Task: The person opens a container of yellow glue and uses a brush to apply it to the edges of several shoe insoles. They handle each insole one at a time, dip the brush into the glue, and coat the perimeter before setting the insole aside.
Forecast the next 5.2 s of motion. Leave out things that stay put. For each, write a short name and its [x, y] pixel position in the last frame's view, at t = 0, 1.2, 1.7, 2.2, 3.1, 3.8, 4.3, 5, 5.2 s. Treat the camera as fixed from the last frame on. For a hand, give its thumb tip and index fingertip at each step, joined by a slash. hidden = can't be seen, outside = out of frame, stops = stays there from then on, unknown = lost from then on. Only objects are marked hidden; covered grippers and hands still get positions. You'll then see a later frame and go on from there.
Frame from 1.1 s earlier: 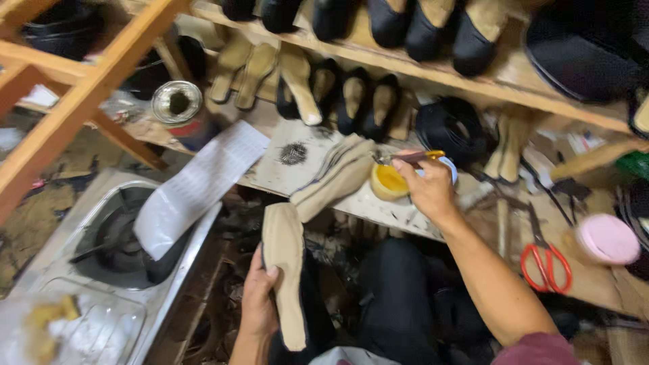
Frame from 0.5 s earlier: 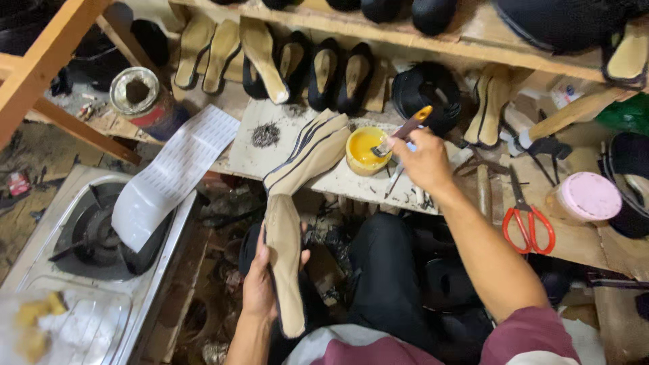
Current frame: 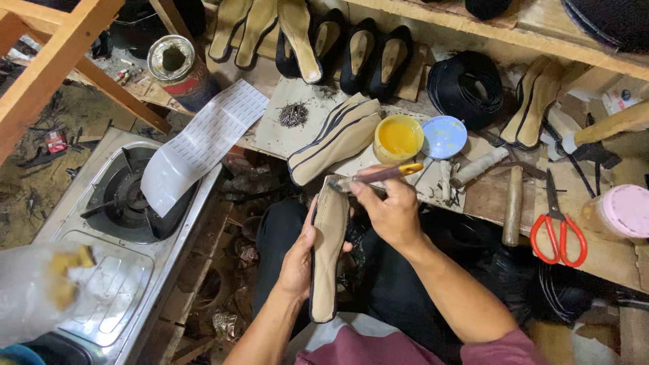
tan insole with black edge: [328, 246] [317, 245] [324, 244] [330, 241] [324, 230] [314, 226] [306, 235] [318, 200] [311, 195]
glue brush with yellow-tipped handle: [377, 176] [418, 126] [403, 167] [381, 177] [372, 195] [395, 166] [414, 128] [354, 210] [341, 217]
left hand: [310, 226]/[321, 195] [301, 223]/[317, 198] [310, 229]/[328, 197] [313, 229]/[326, 196] [307, 218]/[317, 183] [295, 215]/[311, 192] [283, 230]/[303, 204] [275, 202]/[313, 176] [266, 200]/[306, 172]
right hand: [356, 189]/[361, 179] [406, 137]/[414, 133] [388, 178]/[386, 169] [361, 183]/[363, 172] [355, 209]/[354, 198] [376, 177]/[374, 168] [407, 134]/[414, 131] [334, 224]/[336, 214] [325, 229]/[326, 216]

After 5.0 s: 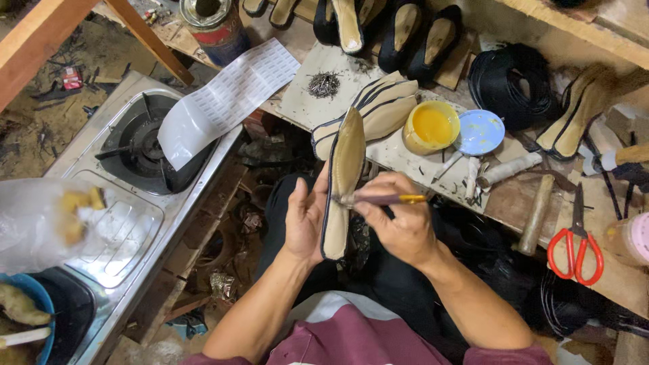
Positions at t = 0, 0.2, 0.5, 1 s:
tan insole with black edge: [342, 182] [335, 176] [331, 171] [322, 164]
glue brush with yellow-tipped handle: [380, 200] [366, 204] [361, 224] [363, 231]
left hand: [299, 178]/[340, 156] [289, 174]/[333, 151] [317, 184]/[325, 147] [311, 184]/[314, 143]
right hand: [358, 210]/[361, 200] [348, 214]/[351, 201] [345, 238]/[347, 226] [350, 239]/[350, 224]

